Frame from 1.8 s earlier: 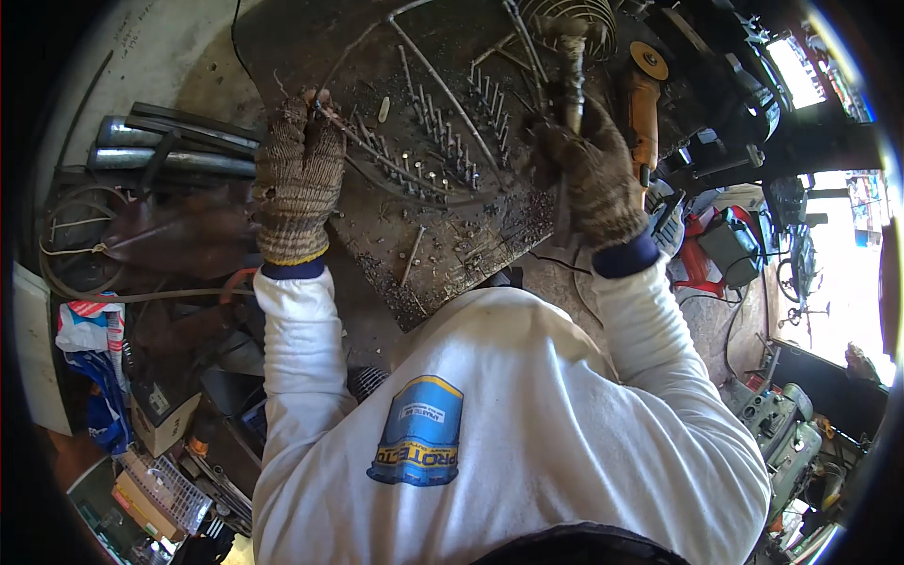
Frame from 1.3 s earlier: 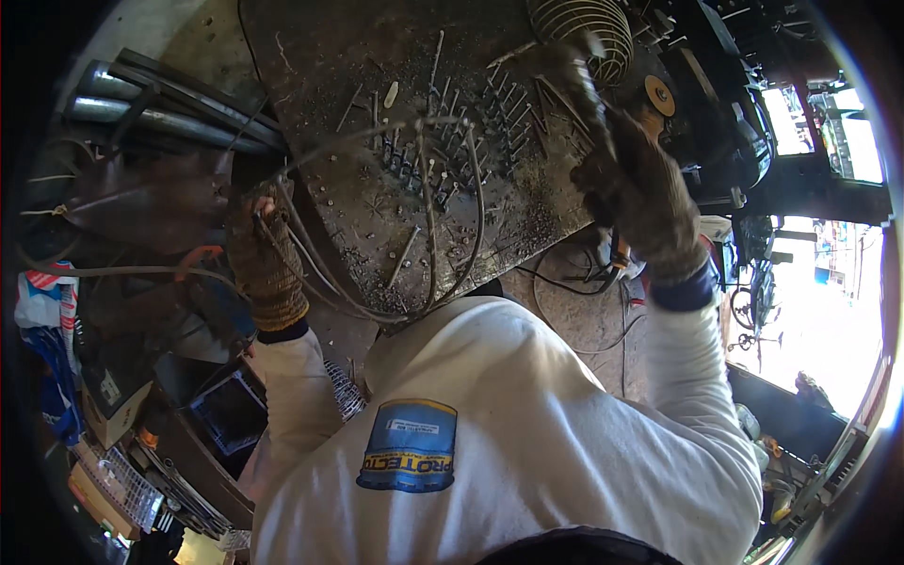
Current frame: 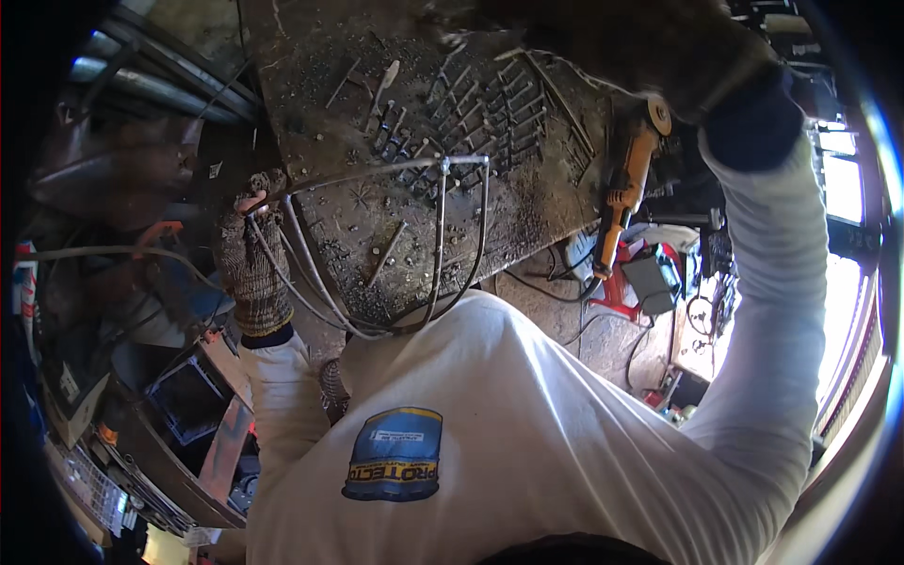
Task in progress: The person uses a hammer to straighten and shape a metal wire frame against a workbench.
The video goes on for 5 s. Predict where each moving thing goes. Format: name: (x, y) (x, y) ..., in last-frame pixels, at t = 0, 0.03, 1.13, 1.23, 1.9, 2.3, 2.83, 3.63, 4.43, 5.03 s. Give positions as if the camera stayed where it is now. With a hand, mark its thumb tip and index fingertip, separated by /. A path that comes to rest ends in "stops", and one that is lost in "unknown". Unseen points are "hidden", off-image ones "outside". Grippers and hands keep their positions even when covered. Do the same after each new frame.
round metal wire frame: (370, 243) (372, 247) (357, 238) (357, 238) (357, 237) (363, 210) (405, 113) (446, 118) (440, 113) (435, 111)
metal-handled hammer: (473, 20) (467, 19) (545, 45) (547, 26) (548, 46) (575, 81) (563, 136) (562, 125) stops
left hand: (233, 219)/(243, 203) (236, 220)/(245, 203) (235, 216)/(238, 199) (235, 214)/(238, 197) (228, 211)/(235, 194) (241, 203)/(234, 177) (288, 113)/(277, 104) (331, 105)/(325, 85) (335, 119)/(326, 90) (333, 112)/(322, 89)
right hand: (570, 41)/(568, 39) (561, 33)/(553, 29) (573, 27)/outside (576, 26)/outside (575, 33)/outside (571, 97)/(567, 71) (569, 155)/(562, 116) (521, 163)/(521, 145) (511, 159)/(523, 117) (503, 151)/(506, 122)

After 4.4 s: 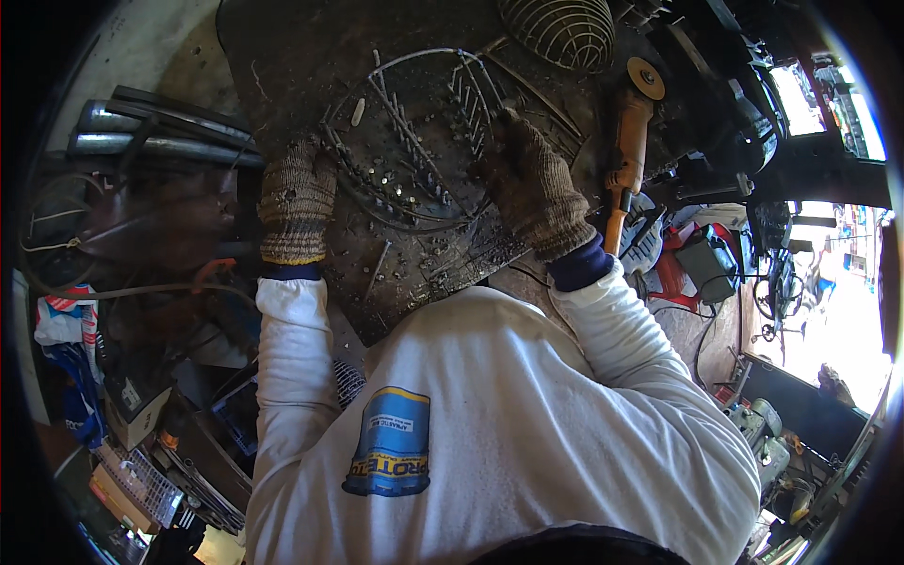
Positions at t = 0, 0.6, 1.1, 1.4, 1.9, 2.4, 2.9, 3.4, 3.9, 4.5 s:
left hand: (325, 159)/(313, 136) (323, 153)/(311, 134) (323, 147)/(316, 127) (321, 147)/(317, 125) (327, 151)/(314, 132) (319, 146)/(314, 120) (341, 117)/(335, 105) (341, 112)/(330, 103) stops
right hand: (488, 164)/(495, 119) (481, 158)/(482, 127) (481, 163)/(485, 147) (475, 167)/(480, 144) (477, 168)/(484, 144) (480, 171)/(490, 141) (475, 190)/(479, 184) (470, 192)/(476, 187) (471, 191)/(476, 174) (477, 186)/(478, 167)

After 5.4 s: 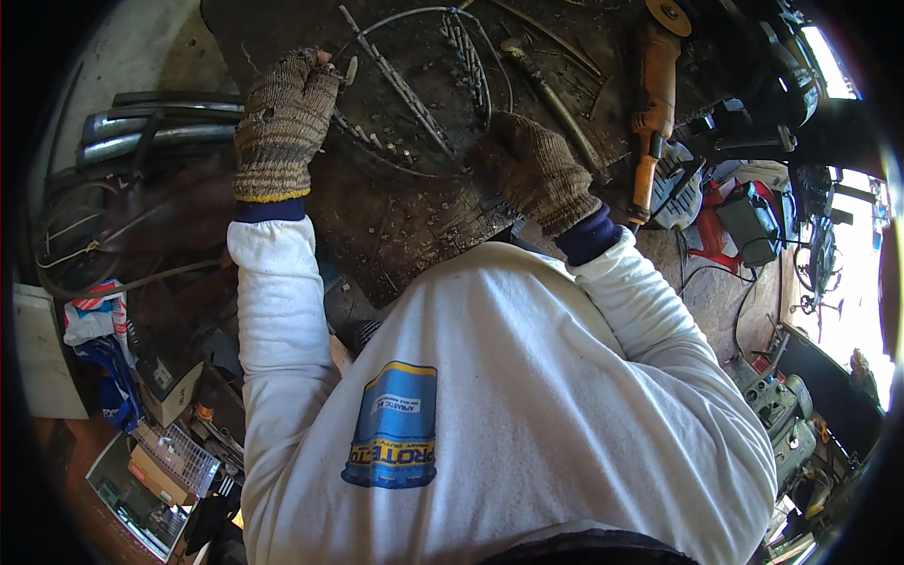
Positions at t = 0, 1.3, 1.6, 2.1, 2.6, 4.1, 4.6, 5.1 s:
round metal wire frame: (418, 92) (417, 102) (425, 101) (389, 114) (394, 109) (194, 218) (230, 236) (229, 249)
metal-handled hammer: (554, 102) (554, 102) (554, 102) (554, 102) (554, 102) (556, 84) (383, 81) (303, 162)
left hand: (328, 73)/(319, 61) (312, 131)/(310, 104) (332, 133)/(318, 109) (329, 132)/(316, 112) (331, 126)/(317, 98) (178, 322)/(169, 306) (208, 328)/(203, 315) (206, 331)/(213, 331)
right hand: (479, 148)/(484, 137) (570, 131)/(574, 108) (584, 130)/(590, 106) (597, 121)/(604, 106) (503, 162)/(506, 155) (569, 125)/(580, 103) (457, 110)/(430, 45) (379, 163)/(339, 126)

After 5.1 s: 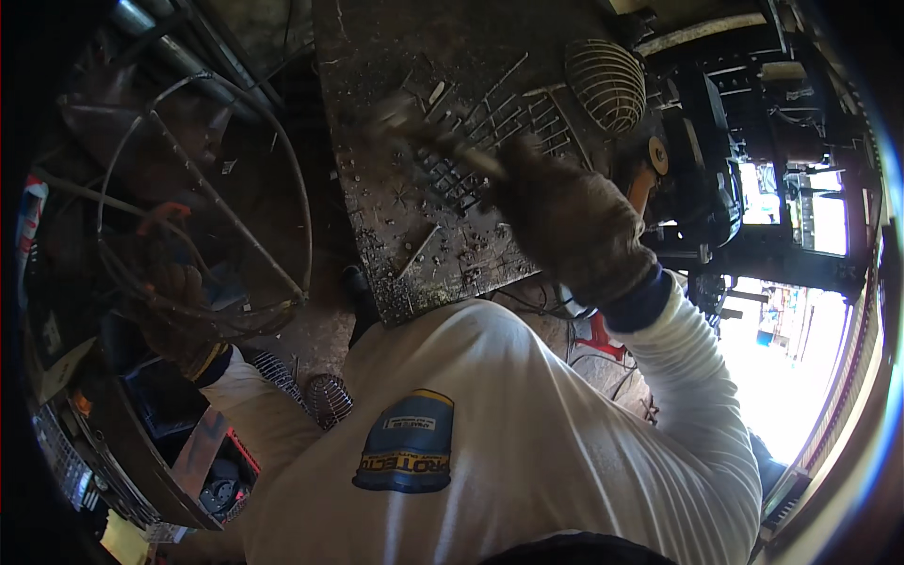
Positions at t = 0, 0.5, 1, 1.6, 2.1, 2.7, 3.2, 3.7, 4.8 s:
round metal wire frame: (205, 201) (167, 242) (168, 239) (450, 138) (473, 155) (468, 131) (460, 137) (461, 134) (461, 129)
metal-handled hammer: (449, 145) (410, 170) (491, 134) (580, 188) stops
left hand: (135, 293)/(147, 298) (124, 306)/(133, 301) (125, 309)/(134, 297) (326, 73)/(339, 88) (366, 75)/(371, 80) (394, 91)/(393, 73) (388, 102)/(381, 77) (387, 111)/(378, 86) (375, 105)/(383, 85)
right hand: (497, 185)/(493, 138) (491, 204)/(483, 160) (526, 211)/(526, 169) (578, 213)/(597, 193) (554, 232)/(555, 203) (529, 180)/(529, 160) (526, 180)/(522, 169) (532, 177)/(532, 159) (498, 202)/(510, 187)

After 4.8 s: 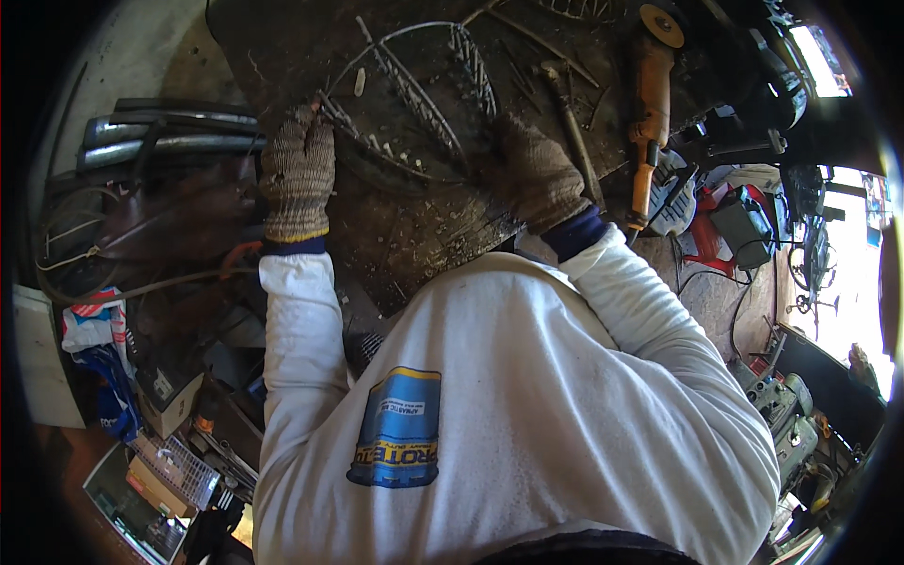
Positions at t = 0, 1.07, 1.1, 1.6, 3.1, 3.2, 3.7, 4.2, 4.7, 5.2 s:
left hand: (315, 129)/(315, 107) (342, 176)/(306, 150) (350, 179)/(312, 152) (388, 189)/(337, 154) (388, 187)/(309, 133) (382, 186)/(307, 133) (366, 183)/(308, 133) (374, 192)/(314, 142) (429, 188)/(343, 129) (431, 188)/(346, 131)
right hand: (472, 160)/(490, 135) (527, 146)/(534, 128) (525, 145)/(533, 125) (485, 166)/(497, 125) (484, 167)/(500, 84) (479, 166)/(498, 83) (473, 164)/(488, 84) (484, 170)/(496, 87) (482, 171)/(495, 99) (480, 166)/(501, 100)

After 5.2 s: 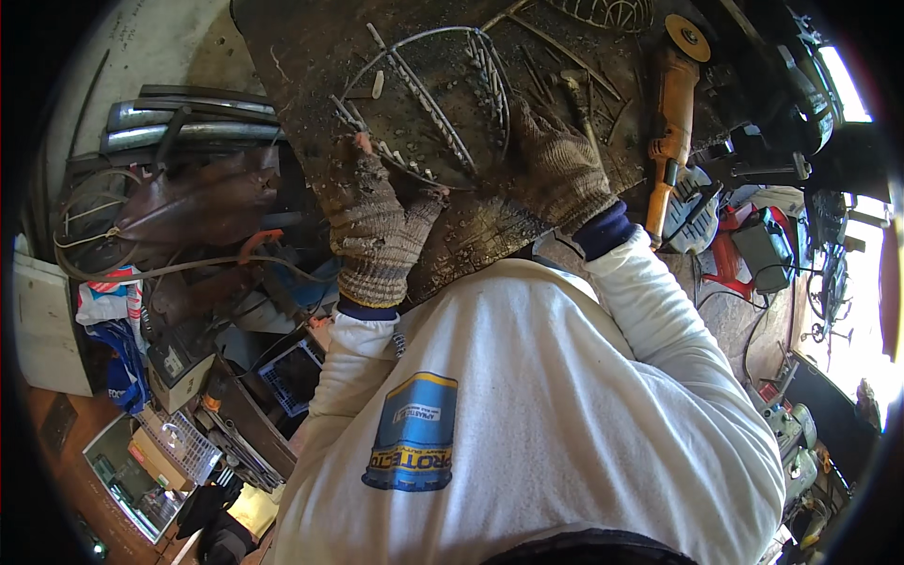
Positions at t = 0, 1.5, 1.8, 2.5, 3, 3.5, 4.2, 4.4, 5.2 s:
round metal wire frame: (424, 109) (427, 110) (428, 112) (430, 116) (427, 116) (429, 113) (431, 116) (443, 116) (452, 111)
left hand: (444, 193)/(360, 133) (337, 124)/(324, 117) (340, 124)/(321, 117) (358, 65)/(345, 55) (363, 70)/(351, 66) (370, 63)/(357, 60) (375, 60)/(362, 56) (391, 55)/(382, 54) (395, 60)/(379, 43)
right hand: (495, 174)/(522, 107) (511, 126)/(512, 103) (509, 123)/(514, 101) (486, 179)/(499, 172) (488, 182)/(496, 171) (493, 177)/(506, 165) (488, 179)/(493, 166) (498, 176)/(509, 160) (509, 173)/(516, 152)

